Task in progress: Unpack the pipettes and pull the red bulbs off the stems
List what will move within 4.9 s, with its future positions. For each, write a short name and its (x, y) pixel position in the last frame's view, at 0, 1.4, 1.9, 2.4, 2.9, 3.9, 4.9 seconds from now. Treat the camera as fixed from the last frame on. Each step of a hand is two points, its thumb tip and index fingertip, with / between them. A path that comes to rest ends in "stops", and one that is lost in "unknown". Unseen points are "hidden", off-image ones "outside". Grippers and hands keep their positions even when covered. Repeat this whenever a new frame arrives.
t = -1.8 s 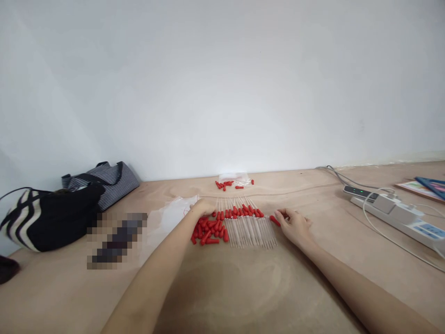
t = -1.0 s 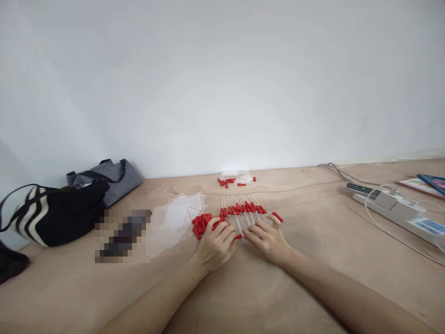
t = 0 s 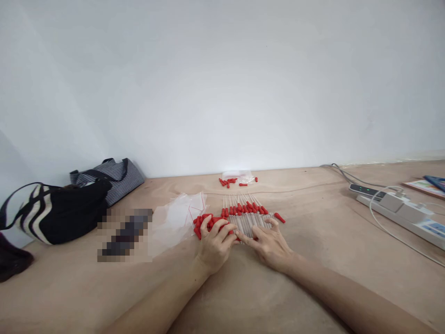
red rubber bulb: (237, 238) (199, 209) hidden hidden hidden hidden hidden
clear glass pipette stem: (245, 239) (267, 224) hidden hidden hidden hidden hidden
red rubber bulb: (264, 211) (264, 211) (264, 211) (264, 211) (264, 211) (263, 212) (245, 227)
clear glass pipette stem: (257, 202) (257, 202) (257, 202) (257, 202) (257, 202) (257, 204) (257, 216)
left hand: (239, 237)/(238, 237) (200, 212)/(202, 207) (199, 221)/(197, 219) (195, 233)/(196, 227) (196, 235)/(193, 227) (192, 236)/(187, 226) (245, 229)/(246, 229)
right hand: (254, 238)/(236, 232) (261, 212)/(258, 214) (256, 215)/(254, 213) (283, 210)/(284, 208) (276, 215)/(274, 215) (259, 209)/(265, 211) (254, 223)/(253, 224)

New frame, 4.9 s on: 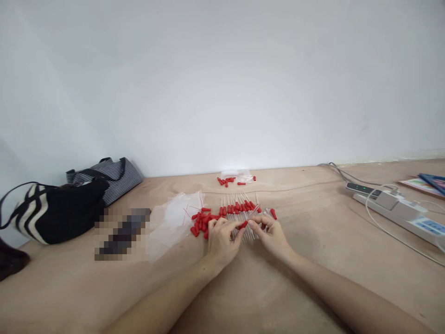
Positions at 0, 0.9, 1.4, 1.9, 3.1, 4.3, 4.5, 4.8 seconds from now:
red rubber bulb: (243, 225) (241, 233) (233, 229) (207, 211) hidden hidden hidden hidden
clear glass pipette stem: (254, 214) (249, 232) (262, 219) (262, 225) hidden hidden hidden hidden
red rubber bulb: (221, 212) (221, 212) (221, 212) (221, 212) (222, 211) (239, 236) (238, 236) (229, 230)
clear glass pipette stem: (222, 201) (222, 201) (222, 201) (222, 201) (221, 200) (247, 236) (246, 236) (263, 225)
left hand: (243, 228)/(244, 227) (240, 233)/(241, 232) (231, 227)/(232, 228) (206, 214)/(206, 209) (221, 207)/(215, 212) (237, 235)/(240, 235) (236, 234)/(240, 235) (230, 230)/(233, 231)
right hand: (252, 222)/(250, 222) (254, 233)/(247, 233) (268, 226)/(255, 216) (263, 220)/(255, 220) (269, 209)/(268, 214) (254, 233)/(242, 233) (253, 234)/(240, 233) (265, 226)/(249, 219)

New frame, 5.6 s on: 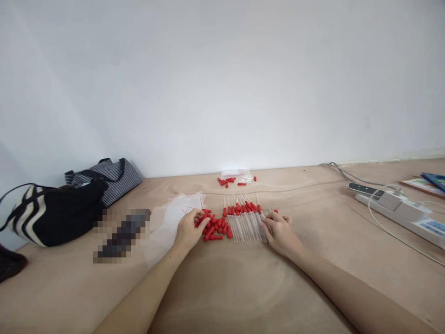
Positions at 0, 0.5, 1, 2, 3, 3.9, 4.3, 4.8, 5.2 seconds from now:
red rubber bulb: (225, 212) (225, 212) (226, 212) (237, 236) (239, 239) (213, 214) (209, 215) hidden hidden
clear glass pipette stem: (225, 201) (225, 201) (226, 201) (245, 234) (247, 239) (265, 214) (266, 226) hidden hidden
left hand: (207, 219)/(206, 218) (210, 208)/(209, 210) (227, 208)/(221, 209) (238, 235)/(238, 237) (238, 238)/(237, 241) (214, 216)/(218, 214) (213, 215)/(214, 209) (218, 212)/(218, 214) (227, 202)/(221, 200)
right hand: (264, 223)/(260, 228) (275, 211)/(266, 217) (283, 204)/(272, 206) (248, 237)/(244, 235) (252, 238)/(254, 244) (272, 218)/(262, 213) (269, 223)/(259, 219) (257, 227)/(253, 223) (270, 215)/(266, 216)

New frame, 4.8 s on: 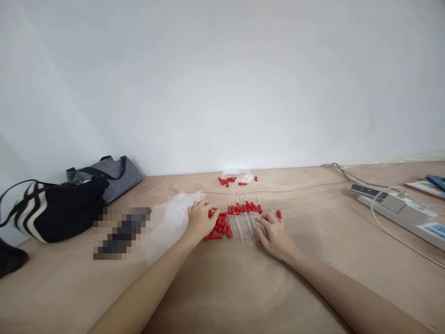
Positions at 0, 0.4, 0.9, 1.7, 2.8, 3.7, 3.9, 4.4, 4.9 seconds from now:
red rubber bulb: (229, 210) (230, 210) (218, 195) (239, 237) (224, 213) (205, 220) (203, 220) hidden hidden
clear glass pipette stem: (229, 199) (230, 200) (226, 188) (247, 236) (266, 218) (267, 227) (269, 229) hidden hidden
left hand: (218, 211)/(217, 213) (227, 201)/(222, 200) (220, 194)/(220, 202) (241, 237)/(241, 232) (226, 226)/(227, 225) (209, 223)/(209, 222) (208, 225)/(207, 221) (207, 217)/(206, 219) (219, 249)/(214, 250)
right hand: (257, 226)/(253, 223) (270, 215)/(266, 216) (270, 215)/(267, 215) (252, 236)/(242, 233) (268, 228)/(254, 215) (269, 225)/(265, 228) (271, 222)/(265, 222) (286, 213)/(284, 215) (281, 213)/(280, 212)

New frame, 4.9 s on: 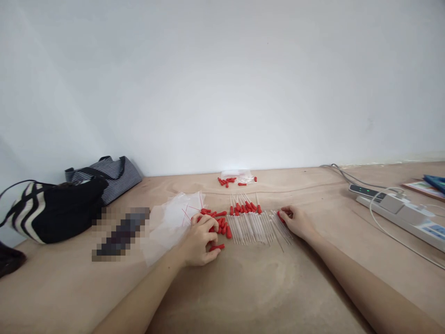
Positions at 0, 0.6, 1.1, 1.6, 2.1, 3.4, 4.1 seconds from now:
red rubber bulb: (259, 209) (259, 209) (260, 209) (255, 217) (240, 235) (237, 237) (197, 211)
clear glass pipette stem: (257, 199) (257, 199) (258, 199) (267, 208) (255, 232) (268, 219) (270, 225)
left hand: (219, 249)/(214, 250) (224, 244)/(218, 236) (222, 247)/(216, 237) (233, 239)/(235, 229) (240, 236)/(241, 236) (235, 237)/(237, 237) (198, 212)/(202, 209)
right hand: (281, 213)/(280, 212) (279, 209)/(278, 209) (257, 203)/(260, 205) (260, 205)/(264, 196) (263, 227)/(261, 227) (274, 227)/(262, 215) (274, 226)/(268, 226)

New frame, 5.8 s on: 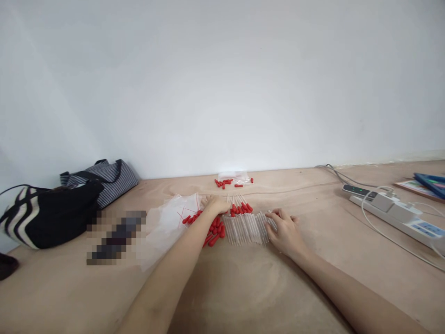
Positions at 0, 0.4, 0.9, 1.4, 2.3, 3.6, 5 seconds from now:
red rubber bulb: hidden (224, 221) (236, 242) (235, 244) (217, 221) hidden hidden
clear glass pipette stem: hidden (235, 219) (243, 241) (243, 244) (270, 225) hidden hidden
glass pipette with red bulb: hidden (232, 211) (232, 211) (232, 211) (232, 211) (232, 211) (236, 242)
right hand: (269, 222)/(265, 217) (258, 227)/(256, 217) (246, 241)/(242, 241) (247, 245)/(237, 240) (272, 218)/(263, 213) (261, 226)/(257, 219) (245, 240)/(238, 234)

